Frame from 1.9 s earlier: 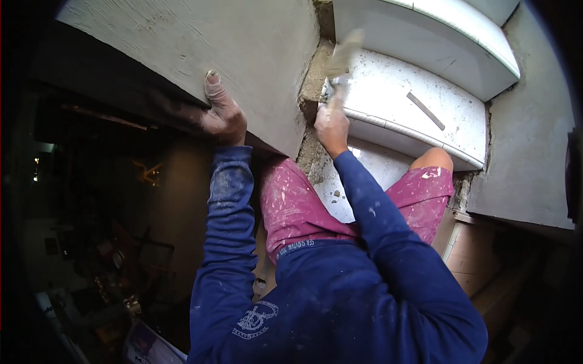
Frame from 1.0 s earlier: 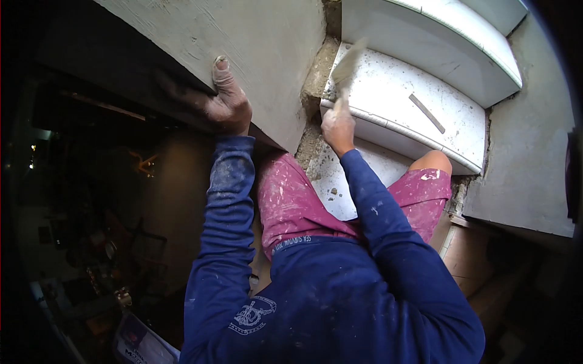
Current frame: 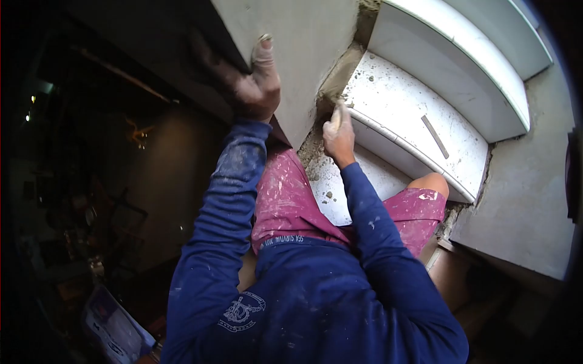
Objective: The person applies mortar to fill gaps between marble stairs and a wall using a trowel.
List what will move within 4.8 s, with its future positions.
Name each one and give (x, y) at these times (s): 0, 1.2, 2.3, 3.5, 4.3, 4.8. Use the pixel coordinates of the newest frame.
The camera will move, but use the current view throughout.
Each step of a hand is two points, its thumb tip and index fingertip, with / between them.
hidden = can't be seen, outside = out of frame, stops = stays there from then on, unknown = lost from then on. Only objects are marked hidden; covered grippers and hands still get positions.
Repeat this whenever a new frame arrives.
pointed trowel with wooden handle: (334, 87) (349, 143) (413, 145) (405, 137) (451, 181) (435, 169)
left hand: (276, 40)/(193, 29) (276, 50)/(200, 34) (386, 97)/(380, 77) (358, 97)/(351, 78) (357, 104)/(352, 83) (354, 142)/(347, 131)
right hand: (333, 120)/(344, 98) (349, 188)/(361, 166) (393, 187)/(405, 171) (392, 183)/(406, 163) (435, 219)/(446, 205) (423, 215)/(436, 200)

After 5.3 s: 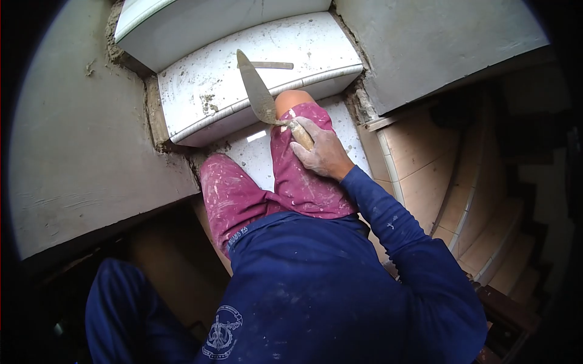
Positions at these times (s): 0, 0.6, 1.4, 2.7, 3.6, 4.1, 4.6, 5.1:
pointed trowel with wooden handle: (264, 106) (260, 109) (256, 115) (248, 119) (144, 138) (148, 122) (142, 106) (148, 106)
left hand: (206, 292)/(206, 262) (204, 263)/(208, 242) (212, 262)/(216, 247) (190, 346)/(195, 346) (151, 149)/(160, 139) (153, 136)/(167, 128) (97, 217)/(86, 213) (74, 213)/(57, 244)
right hand: (295, 146)/(300, 120) (292, 146)/(295, 121) (287, 148)/(289, 126) (280, 147)/(281, 123) (163, 142)/(168, 127) (162, 131)/(160, 114) (155, 115)/(158, 101) (159, 111)/(161, 98)

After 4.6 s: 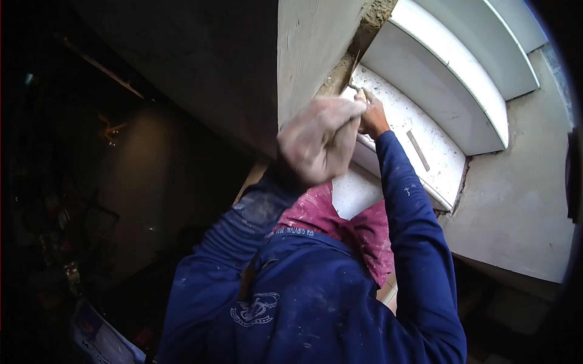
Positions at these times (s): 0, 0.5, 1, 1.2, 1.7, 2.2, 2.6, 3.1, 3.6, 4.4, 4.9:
pointed trowel with wooden handle: (352, 75) (348, 77) (354, 109) (351, 110) (350, 107) (340, 110) (333, 119) (336, 99) (356, 101) (331, 102) (349, 96)
left hand: (353, 123)/(358, 106) (297, 61)/(236, 33) (303, 61)/(277, 25) (293, 52)/(274, 20) unknown
right hand: (356, 95)/(360, 87) (354, 94)/(359, 86) (348, 116)/(355, 107) (344, 112)/(348, 108) (344, 112)/(348, 105) (333, 117)/(339, 108) (332, 129)/(342, 115) (328, 132)/(332, 125) (338, 130)/(339, 132) (333, 128)/(334, 131) (321, 129)/(327, 128)

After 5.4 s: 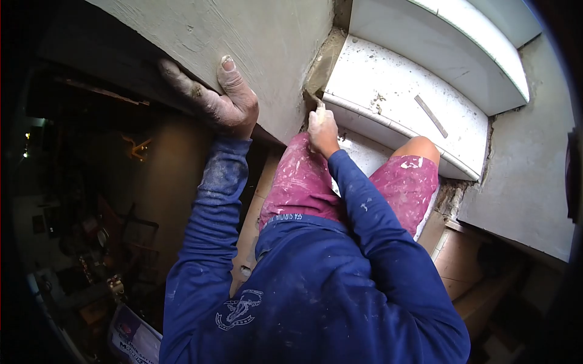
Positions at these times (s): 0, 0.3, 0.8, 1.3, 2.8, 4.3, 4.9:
pointed trowel with wooden handle: (315, 86) (336, 74) (315, 80) (319, 76) (327, 67) (341, 47) (328, 57)
right hand: (310, 115)/(315, 118) (315, 104)/(323, 106) (315, 104)/(322, 108) (314, 103)/(317, 109) (316, 97)/(322, 102) (340, 76)/(336, 89) (344, 68)/(342, 83)

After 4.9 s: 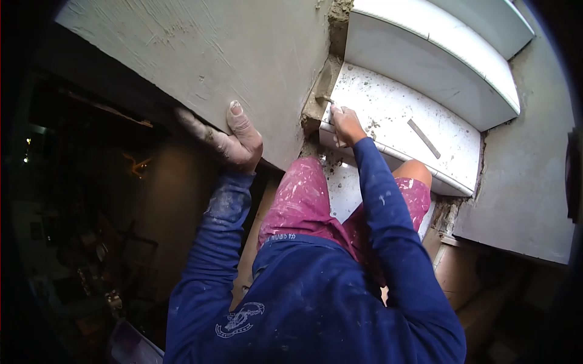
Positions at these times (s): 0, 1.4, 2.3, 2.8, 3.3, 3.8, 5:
pointed trowel with wooden handle: (323, 89) (336, 73) (331, 104) (337, 93) (346, 64) (328, 67) (332, 92)
left hand: (237, 105)/(173, 103) (249, 101)/(211, 89) (264, 91)/(235, 79) (264, 69)/(241, 56) (262, 77)/(236, 60) (262, 81)/(231, 64) (237, 92)/(199, 85)
right hand: (338, 99)/(336, 113) (365, 72)/(369, 73) (351, 115)/(354, 125) (354, 107)/(361, 115) (366, 60)/(374, 59) (350, 62)/(358, 65) (362, 98)/(361, 95)

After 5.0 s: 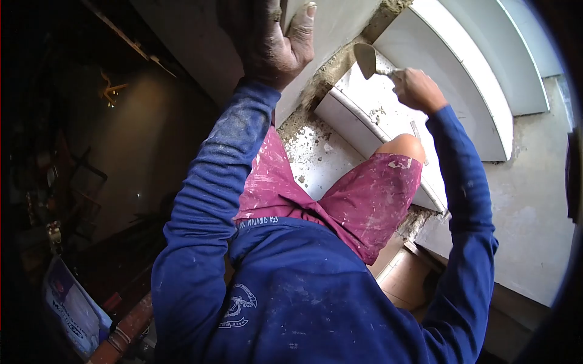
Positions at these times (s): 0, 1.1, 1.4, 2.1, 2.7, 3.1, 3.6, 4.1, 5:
pointed trowel with wooden handle: (367, 66) (338, 75) (347, 69) (333, 79) (340, 74) (342, 74) (341, 74) (334, 74) (335, 73)
left hand: (306, 10)/outside (315, 11)/outside (317, 10)/outside (319, 9)/outside (311, 11)/outside (316, 12)/outside stops
right hand: (397, 86)/(394, 82) (335, 99)/(340, 102) (345, 96)/(350, 96) (336, 107)/(340, 109) (346, 97)/(348, 100) (346, 95)/(345, 102) (338, 97)/(333, 103) (329, 88)/(332, 92) (331, 94)/(328, 102)

